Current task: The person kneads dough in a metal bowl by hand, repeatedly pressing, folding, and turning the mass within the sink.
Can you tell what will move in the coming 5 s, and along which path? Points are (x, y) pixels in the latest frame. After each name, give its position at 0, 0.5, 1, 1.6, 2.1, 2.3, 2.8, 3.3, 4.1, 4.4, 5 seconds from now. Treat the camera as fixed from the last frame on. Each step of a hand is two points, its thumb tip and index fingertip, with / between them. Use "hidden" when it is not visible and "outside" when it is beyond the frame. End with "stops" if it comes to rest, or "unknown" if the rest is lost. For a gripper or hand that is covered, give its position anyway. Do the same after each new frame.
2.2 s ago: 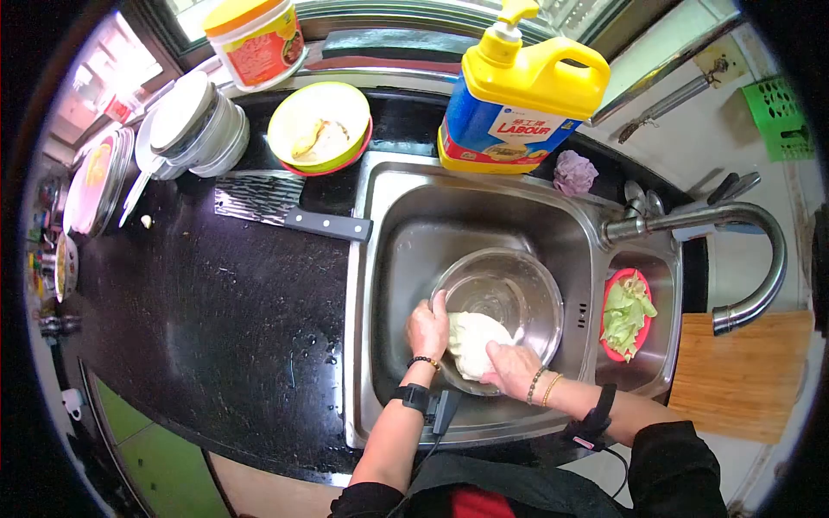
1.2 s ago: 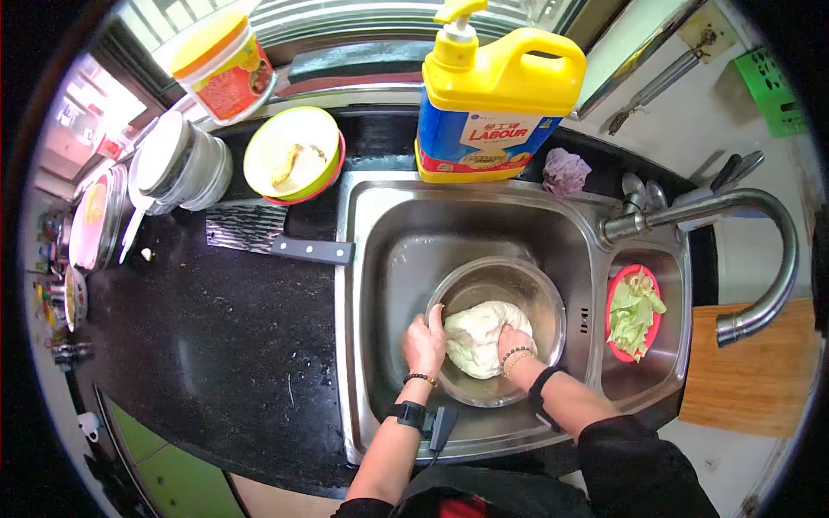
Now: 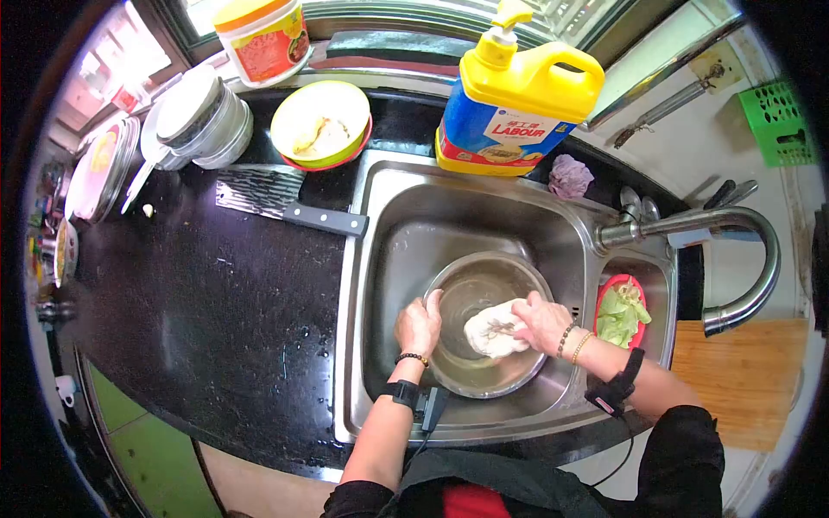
white dough: (499, 329) (494, 336) (486, 333) (487, 333) (483, 331) (483, 331) (484, 329) (478, 337) stops
right hand: (517, 337)/(520, 313) (507, 356)/(508, 346) (485, 341)/(487, 339) (474, 356)/(485, 351) (447, 339)/(459, 357) (444, 339)/(453, 350) (445, 345)/(455, 348) (494, 317)/(513, 316) (448, 355)/(455, 358) (443, 357)/(454, 361) (454, 362)/(466, 368)

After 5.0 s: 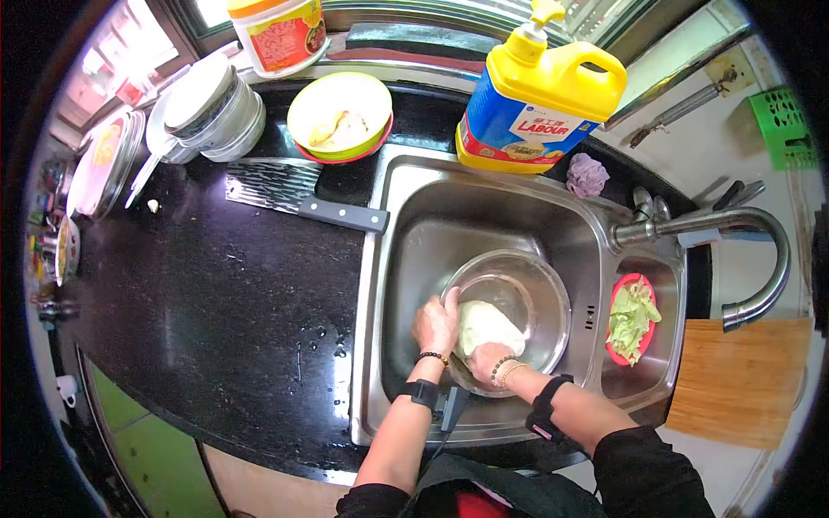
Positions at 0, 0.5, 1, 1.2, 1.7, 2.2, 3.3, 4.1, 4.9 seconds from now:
white dough: (488, 334) (487, 328) (489, 337) (484, 342) (500, 342) (517, 354) (493, 337) (492, 339) (491, 329)
right hand: (470, 361)/(481, 367) (460, 353)/(465, 355) (467, 315)/(469, 294) (463, 339)/(462, 304) (510, 351)/(499, 316) (524, 378)/(538, 369) (456, 351)/(458, 351) (476, 364)/(488, 370) (464, 364)/(467, 368)

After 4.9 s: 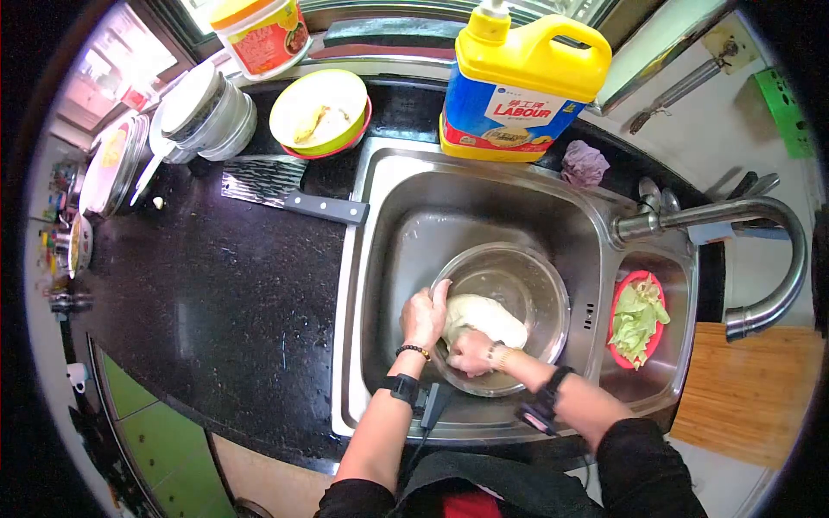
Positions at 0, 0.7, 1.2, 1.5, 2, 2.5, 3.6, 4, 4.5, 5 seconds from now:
white dough: (483, 325) (492, 345) (504, 350) (501, 352) (491, 343) (491, 325) (492, 327) (490, 324) (489, 328) (488, 338)
right hand: (454, 360)/(457, 364) (481, 346)/(480, 326) (511, 380)/(527, 374) (506, 389)/(516, 375) (483, 374)/(481, 371) (467, 357)/(465, 350) (475, 345)/(495, 349) (472, 340)/(488, 345) (504, 318)/(508, 293) (510, 354)/(510, 346)

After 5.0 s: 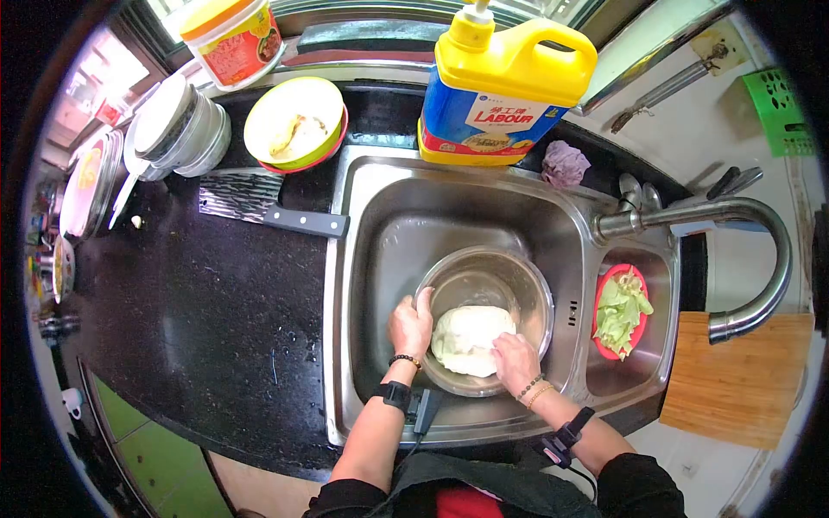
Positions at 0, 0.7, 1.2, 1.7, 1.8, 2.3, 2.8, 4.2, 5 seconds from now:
white dough: (474, 339) (471, 338) (471, 334) (472, 333) (472, 332) (480, 336) (501, 340) (472, 331) (461, 346)
right hand: (497, 354)/(496, 346) (466, 346)/(480, 351) (464, 338)/(477, 339) (465, 341)/(477, 337) (462, 341)/(467, 329) (458, 350)/(453, 332) (507, 366)/(522, 340) (444, 345)/(451, 342) (469, 367)/(488, 343)

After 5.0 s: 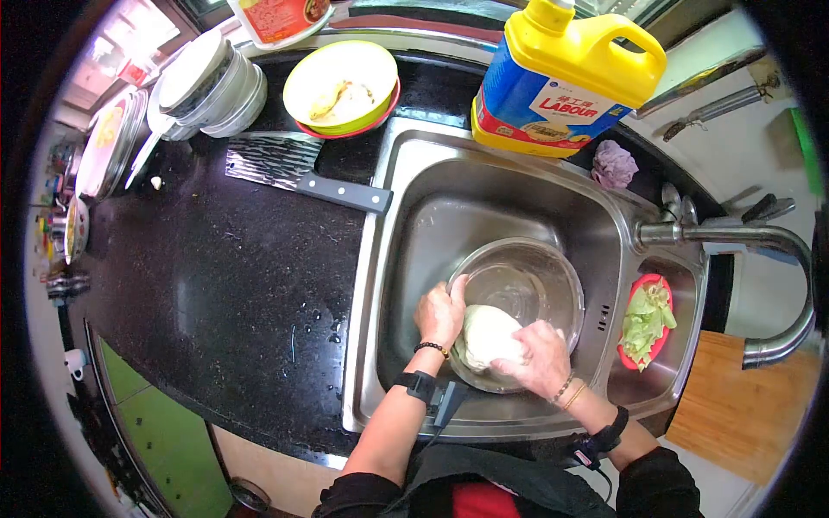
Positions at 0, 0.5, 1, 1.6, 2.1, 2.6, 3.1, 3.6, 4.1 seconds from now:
white dough: (492, 339) (480, 339) (487, 334) (490, 313) (495, 315) (516, 341) (508, 333) (501, 307) (502, 310)
right hand: (498, 362)/(519, 339) (476, 354)/(476, 329) (462, 334)/(467, 312) (471, 291)/(474, 283) (468, 287)/(477, 284) (511, 369)/(525, 358) (486, 358)/(503, 356) (471, 308)/(478, 306) (513, 316)/(517, 300)

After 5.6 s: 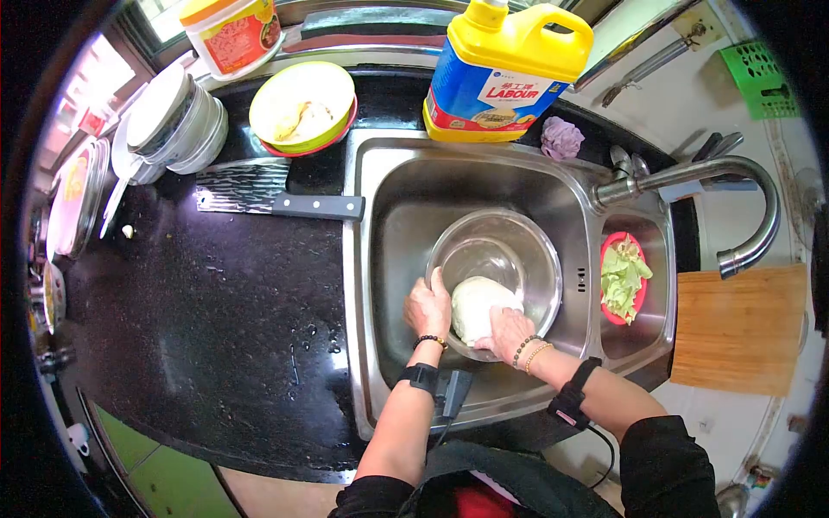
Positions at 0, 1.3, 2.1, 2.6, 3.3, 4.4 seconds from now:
white dough: (486, 311) (481, 291) (508, 315) (491, 317) (486, 303) (492, 309)
right hand: (477, 344)/(495, 319) (466, 288)/(463, 259) (526, 332)/(534, 316) (501, 339)/(501, 333) (479, 305)/(481, 303) (501, 316)/(479, 295)

